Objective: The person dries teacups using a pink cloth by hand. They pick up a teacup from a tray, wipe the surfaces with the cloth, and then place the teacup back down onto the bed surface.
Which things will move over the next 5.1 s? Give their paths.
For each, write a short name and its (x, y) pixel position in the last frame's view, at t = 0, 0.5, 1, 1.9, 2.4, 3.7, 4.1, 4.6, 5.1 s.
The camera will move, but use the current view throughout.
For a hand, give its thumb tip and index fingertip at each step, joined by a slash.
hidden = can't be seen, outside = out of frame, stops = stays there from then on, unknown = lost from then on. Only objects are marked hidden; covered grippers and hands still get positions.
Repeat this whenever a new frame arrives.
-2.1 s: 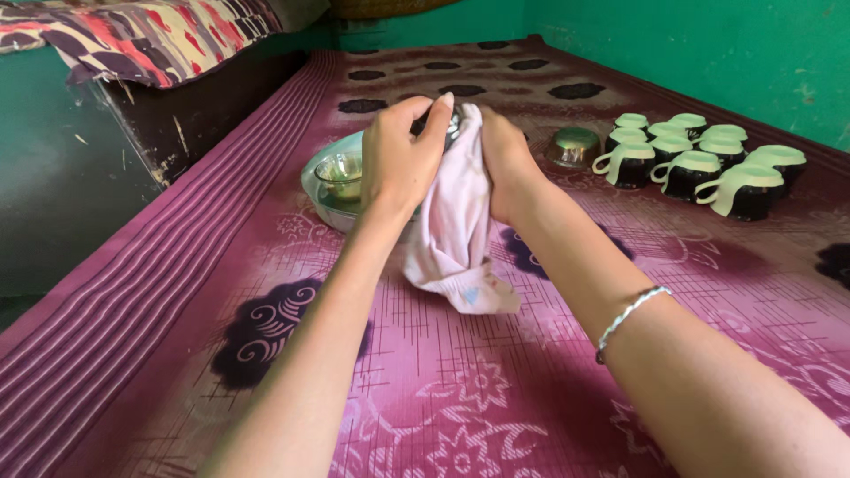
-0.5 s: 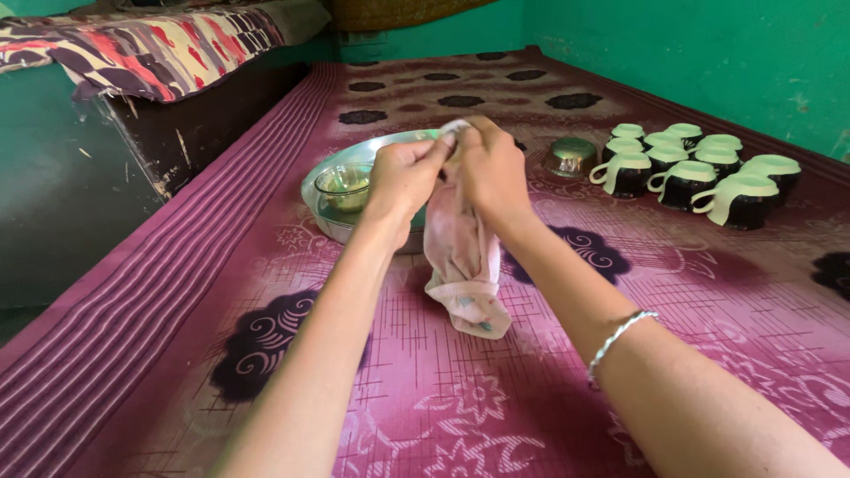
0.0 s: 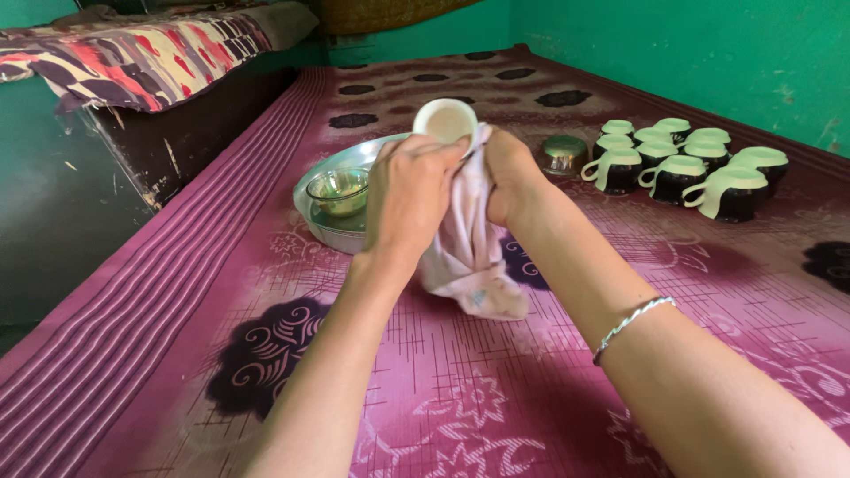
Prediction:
black and white teacup: (445, 130) (446, 115) (450, 131) (463, 119) (436, 112) (391, 131) (390, 144) (399, 144) (357, 144)
pink cloth: (469, 232) (462, 240) (467, 227) (477, 218) (472, 225) (442, 235) (440, 201) (447, 240) (448, 235)
left hand: (460, 157)/(466, 141) (454, 135)/(458, 147) (466, 147)/(467, 141) (468, 121)/(470, 114) (457, 135)/(453, 118) (354, 110)/(391, 123) (364, 107)/(402, 111) (371, 107)/(399, 113) (321, 103)/(364, 118)
right hand: (473, 131)/(443, 133) (448, 90)/(443, 89) (500, 112)/(473, 134) (488, 109)/(458, 125) (479, 90)/(461, 114) (419, 109)/(418, 98) (456, 65)/(446, 57) (414, 91)/(412, 105) (404, 125)/(407, 139)

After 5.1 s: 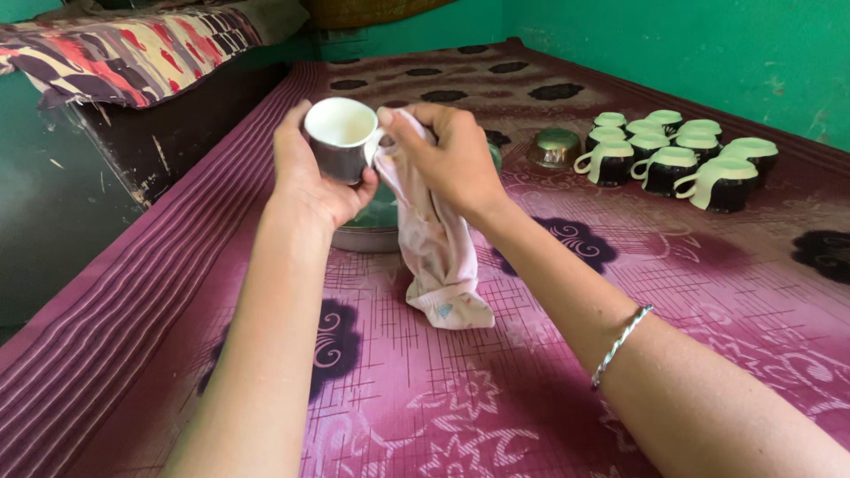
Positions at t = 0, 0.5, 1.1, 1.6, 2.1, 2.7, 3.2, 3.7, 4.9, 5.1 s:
black and white teacup: (341, 138) (363, 109) (364, 118) (367, 108) (374, 107) (362, 88) (386, 101) (386, 115) (388, 140) (390, 137)
pink cloth: (436, 228) (438, 214) (443, 219) (435, 215) (436, 214) (432, 209) (445, 217) (444, 232) (458, 235) (458, 235)
left hand: (303, 96)/(349, 111) (362, 71)/(381, 100) (317, 89)/(387, 99) (318, 82)/(397, 101) (337, 71)/(404, 105) (325, 50)/(391, 62) (366, 59)/(401, 88) (395, 70)/(405, 101) (394, 96)/(407, 148) (401, 92)/(407, 142)
right hand: (387, 117)/(392, 132) (409, 103)/(407, 101) (390, 107)/(397, 88) (407, 77)/(392, 89) (412, 65)/(396, 104) (356, 61)/(356, 66) (436, 81)/(431, 88) (412, 92)/(412, 81) (422, 125)/(419, 104) (425, 120)/(430, 106)

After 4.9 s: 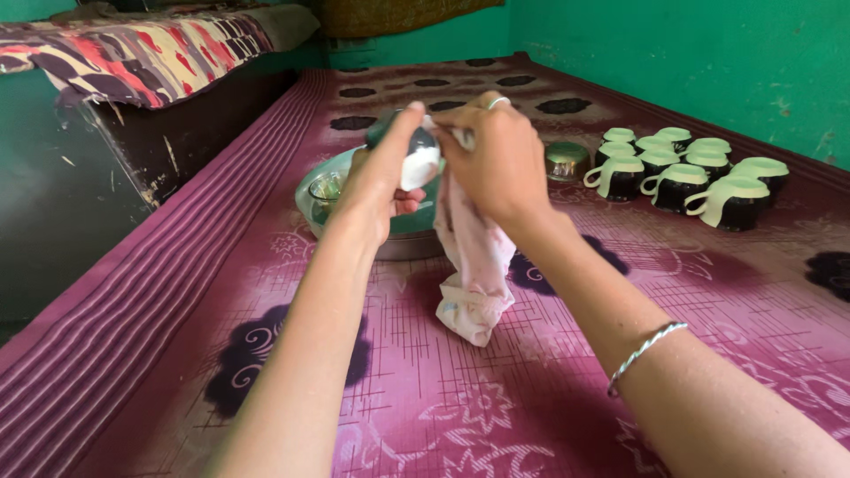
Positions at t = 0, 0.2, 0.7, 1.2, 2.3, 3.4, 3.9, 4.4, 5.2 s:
black and white teacup: (406, 149) (409, 146) (390, 144) (407, 138) (400, 155) (389, 130) (381, 146) (429, 136) (401, 130)
pink cloth: (474, 246) (474, 245) (470, 256) (459, 244) (455, 254) (448, 233) (446, 254) (460, 240) (455, 253)
left hand: (415, 106)/(424, 157) (423, 102)/(424, 152) (417, 111)/(395, 146) (445, 156)/(394, 104) (435, 136)/(407, 154) (357, 90)/(406, 105) (371, 92)/(386, 109) (417, 89)/(434, 91) (388, 77)/(417, 90)
right hand: (442, 135)/(439, 114) (445, 130)/(450, 117) (432, 161)/(426, 144) (444, 130)/(433, 141) (434, 165)/(426, 164) (401, 136)/(392, 111) (393, 135)/(390, 106) (440, 89)/(424, 73) (417, 103)/(408, 69)

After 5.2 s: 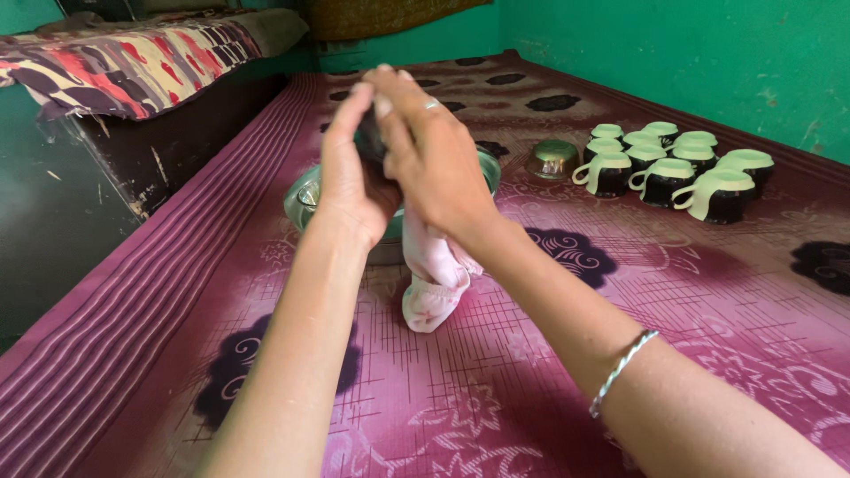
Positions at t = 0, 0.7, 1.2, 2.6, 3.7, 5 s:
black and white teacup: (377, 137) (400, 136) (417, 136) (410, 128) (434, 147) (414, 184)
pink cloth: (434, 259) (435, 282) (448, 245) (449, 260) (439, 269) (441, 278)
left hand: (360, 84)/(392, 96) (328, 95)/(366, 91) (402, 93)/(429, 98) (431, 109)/(404, 105) (432, 110)/(429, 138) (402, 156)/(412, 177)
right hand: (389, 110)/(380, 76) (358, 159)/(342, 98) (438, 76)/(424, 81) (454, 94)/(424, 119) (450, 112)/(430, 132) (422, 152)/(423, 162)

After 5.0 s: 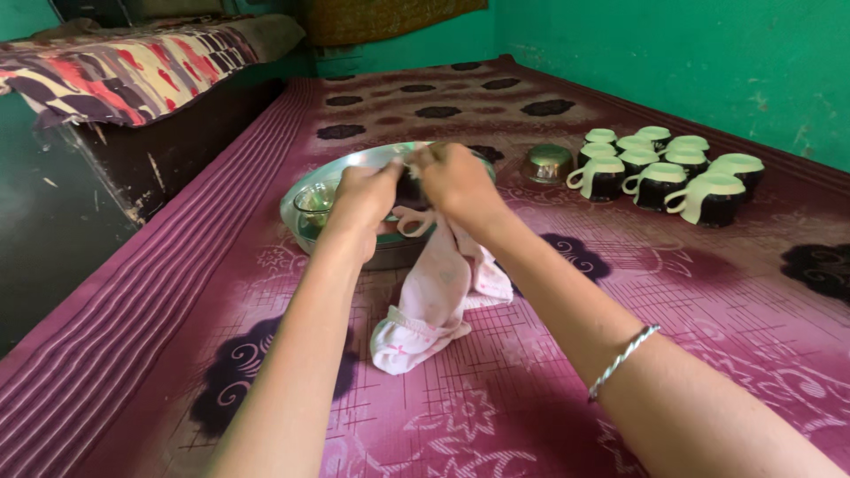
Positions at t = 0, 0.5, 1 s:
black and white teacup: (412, 186) (389, 173) (378, 177)
pink cloth: (438, 279) (425, 283) (424, 289)
left hand: (399, 158)/(409, 179) (373, 144)/(387, 162) (367, 150)/(382, 165)
right hand: (419, 154)/(420, 163) (393, 152)/(384, 128) (389, 183)/(379, 142)

